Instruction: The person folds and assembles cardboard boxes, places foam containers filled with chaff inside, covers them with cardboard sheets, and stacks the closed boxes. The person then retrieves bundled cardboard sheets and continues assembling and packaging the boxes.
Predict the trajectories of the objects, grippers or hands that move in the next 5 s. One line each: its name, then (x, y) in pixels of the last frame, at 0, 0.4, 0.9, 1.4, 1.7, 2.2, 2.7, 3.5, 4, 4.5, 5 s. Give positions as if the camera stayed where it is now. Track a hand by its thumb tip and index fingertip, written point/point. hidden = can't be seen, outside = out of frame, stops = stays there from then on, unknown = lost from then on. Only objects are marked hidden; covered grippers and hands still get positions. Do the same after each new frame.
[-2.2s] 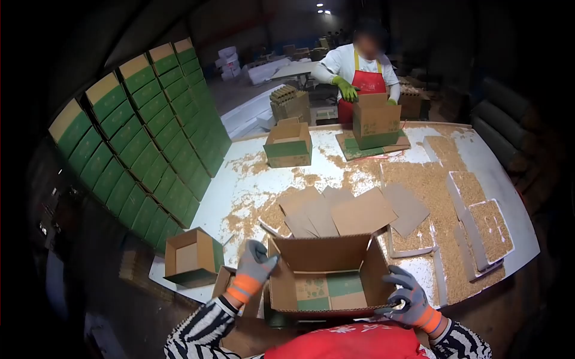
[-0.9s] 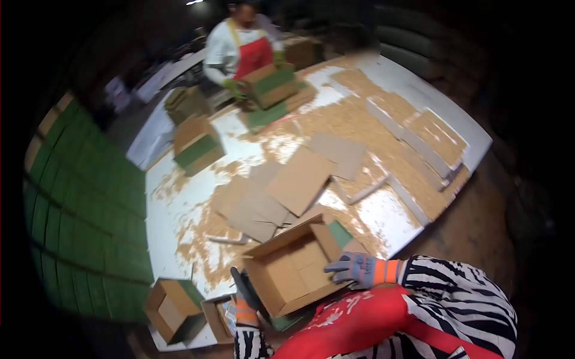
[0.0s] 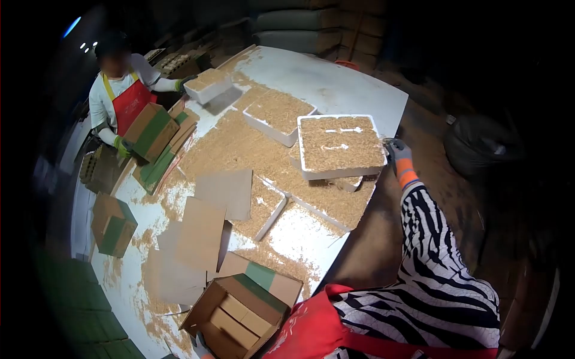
green and brown cardboard box: (235, 319) (232, 323) (233, 350) (235, 322) (231, 319) (231, 319) (231, 319) (225, 327) (239, 317) (181, 326) outside
white foam tray of chaff: (341, 144) (324, 160) (225, 328) (231, 321) (233, 317) (233, 317) (233, 317) hidden hidden hidden hidden
brown cardboard sheet: (200, 233) (200, 233) (200, 233) (200, 233) (196, 238) (192, 190) (199, 200) (236, 312) (243, 310) hidden hidden
left hand: (195, 329)/(200, 323) (196, 330)/(201, 326) (198, 334)/(206, 324) (197, 336)/(204, 329) (190, 352)/(189, 344) outside outside (217, 353)/(201, 350) (238, 337)/(226, 337) outside outside
right hand: (383, 144)/(386, 137) (369, 169)/(367, 158) (251, 332)/(240, 300) (252, 320)/(252, 300) (205, 262)/(193, 252) (208, 204)/(190, 203) (211, 245)/(204, 236) (251, 344)/(223, 344) (247, 288)/(243, 268) (192, 302)/(191, 308) outside

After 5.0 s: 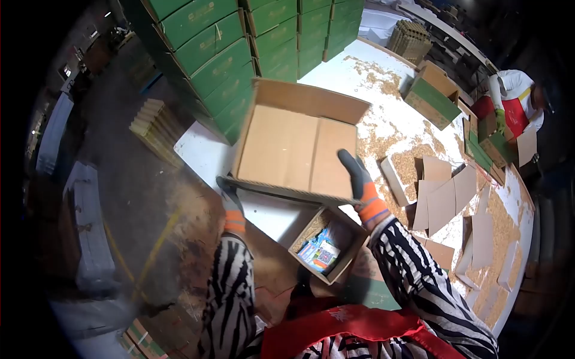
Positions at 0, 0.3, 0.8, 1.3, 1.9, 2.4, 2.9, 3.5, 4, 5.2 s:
green and brown cardboard box: (301, 144) (278, 142) (291, 140) stops
green and brown cardboard box: (377, 278) (377, 278) (398, 269) (416, 270) (442, 289) (449, 289) (456, 306) (473, 289) (451, 291) (470, 280)
left hand: (227, 177)/(234, 174) (241, 186)/(233, 176) (398, 293)/(401, 269) (390, 280)/(389, 261) (442, 255)/(448, 231) (441, 321)/(441, 305) (451, 302)/(450, 291) (477, 264)/(477, 265) (460, 293)/(471, 287) (431, 258)/(440, 252)
right hand: (344, 154)/(339, 150) (320, 145)/(323, 145) (442, 263)/(453, 258) (452, 281)/(457, 273) (473, 292)/(471, 283) (466, 288)/(470, 281) (459, 334)/(475, 317) (466, 325)/(471, 316) (452, 321)/(451, 312) (488, 307)/(500, 282)

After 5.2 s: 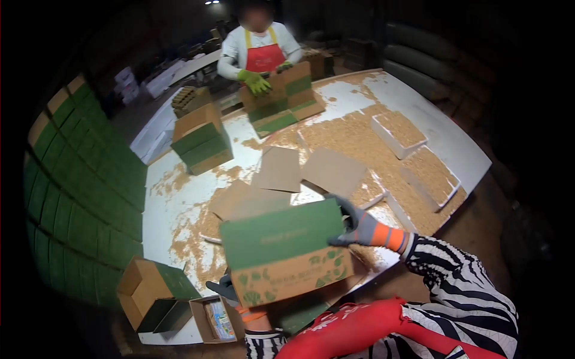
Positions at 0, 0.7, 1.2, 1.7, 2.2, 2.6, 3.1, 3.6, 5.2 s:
green and brown cardboard box: (286, 251) (297, 281) (304, 273) (267, 295) (296, 274) (301, 271) (301, 271) (301, 271) (268, 257)
white foam tray of chaff: (429, 177) (430, 173) (397, 187) (310, 260) (296, 273) (303, 273) (303, 273) (303, 273) hidden
brown cardboard sheet: (333, 172) (333, 172) (333, 172) (333, 172) (333, 172) (320, 173) (296, 188) (284, 212) (104, 301)
small colorful printed card: hidden hidden hidden hidden hidden hidden (214, 307) (194, 308) hidden
left hand: (227, 282)/(235, 268) (247, 273)/(243, 268) (255, 268)/(254, 266) (240, 266)/(254, 261) (243, 270)/(243, 264) (237, 283)/(230, 275) (216, 308)/(204, 308) (201, 314)/(199, 310) (220, 302)/(218, 289)
right hand: (333, 244)/(326, 207) (444, 186)/(447, 192) (426, 210)/(427, 198) (354, 262)/(354, 224) (331, 267)/(339, 252) (325, 197)/(320, 170) (329, 188)/(321, 180) (340, 208)/(329, 196) (299, 233)/(288, 233)

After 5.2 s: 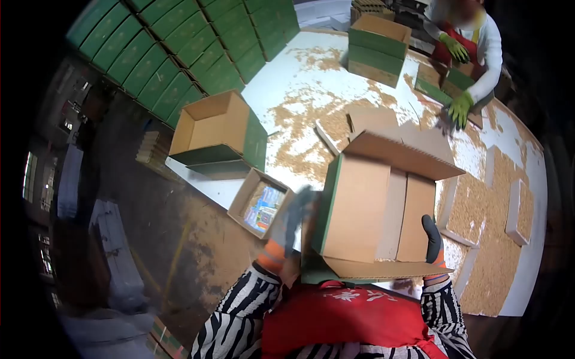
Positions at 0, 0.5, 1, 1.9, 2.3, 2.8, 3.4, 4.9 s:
green and brown cardboard box: (382, 208) (216, 101) (203, 116) stops
green and brown cardboard box: (319, 267) (319, 267) (319, 267) (381, 237) (427, 237) (397, 253) (374, 241) (350, 238)
left hand: (297, 205)/(304, 190) (166, 157)/(183, 148) (179, 170)/(172, 166) (313, 222)/(300, 213) (332, 223)/(345, 214) (340, 229)/(349, 221) (356, 262)/(359, 240) (313, 195)/(313, 193)
right hand: (427, 217)/(414, 205) (248, 101)/(251, 100) (268, 164)/(278, 147) (422, 235)/(438, 223) (464, 233)/(476, 220) (414, 286)/(428, 261) (398, 305)/(401, 296) (465, 302)/(479, 308)

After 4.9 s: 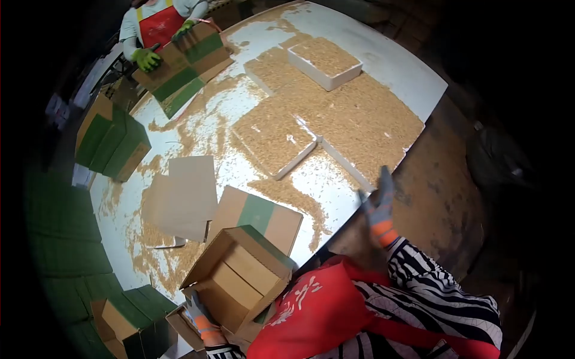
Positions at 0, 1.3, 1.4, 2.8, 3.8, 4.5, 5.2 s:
green and brown cardboard box: (238, 278) (235, 276) (246, 266) (236, 270) (236, 270) (243, 266) (252, 261)
white foam tray of chaff: (364, 148) (230, 280) (236, 277) (237, 272) (237, 272) hidden hidden
brown cardboard sheet: (193, 187) (193, 187) (193, 187) (217, 175) (235, 175) (238, 272) hidden
small colorful printed card: hidden hidden hidden (194, 312) (186, 335) hidden hidden
left hand: (191, 292)/(193, 287) (192, 290)/(195, 279) (197, 287)/(198, 280) (185, 309)/(184, 306) (184, 339)/(183, 335) (204, 306)/(197, 299) (238, 288)/(223, 287)
right hand: (360, 191)/(383, 171) (241, 285)/(232, 244) (252, 280)/(254, 254) (222, 177)/(220, 166) (251, 185)/(247, 175) (259, 299)/(242, 296) (267, 253)/(263, 226)

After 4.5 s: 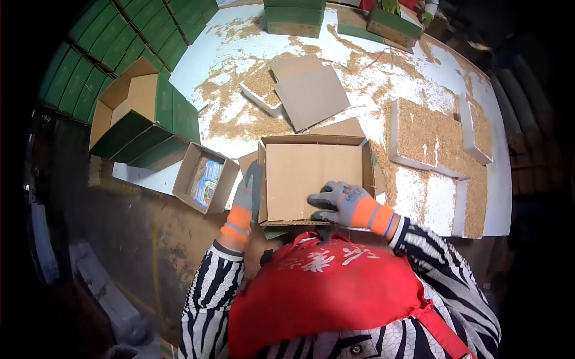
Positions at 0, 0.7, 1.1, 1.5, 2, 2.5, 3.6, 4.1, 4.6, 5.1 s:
green and brown cardboard box: (314, 181) (314, 186) (298, 143) (144, 61) (113, 99) stops
green and brown cardboard box: (341, 131) (341, 131) (341, 131) (341, 131) (341, 131) (319, 159) (402, 166) (329, 158) (312, 174) (311, 179)
left hand: (261, 172)/(256, 160) (292, 191)/(273, 177) (215, 161)/(211, 148) (99, 156)/(105, 148) (123, 169)/(121, 167) (270, 184)/(248, 179) (299, 169)/(302, 156) (309, 115)/(305, 110) (309, 134)/(315, 155) (295, 157)/(279, 140)
right hand: (326, 216)/(312, 199) (341, 193)/(355, 175) (341, 146)/(329, 141) (169, 54)/(174, 56) (199, 124)/(209, 106) (359, 154)/(383, 137) (422, 161)/(443, 148) (359, 205)/(373, 194) (355, 192)/(356, 165) (375, 181)/(375, 161)

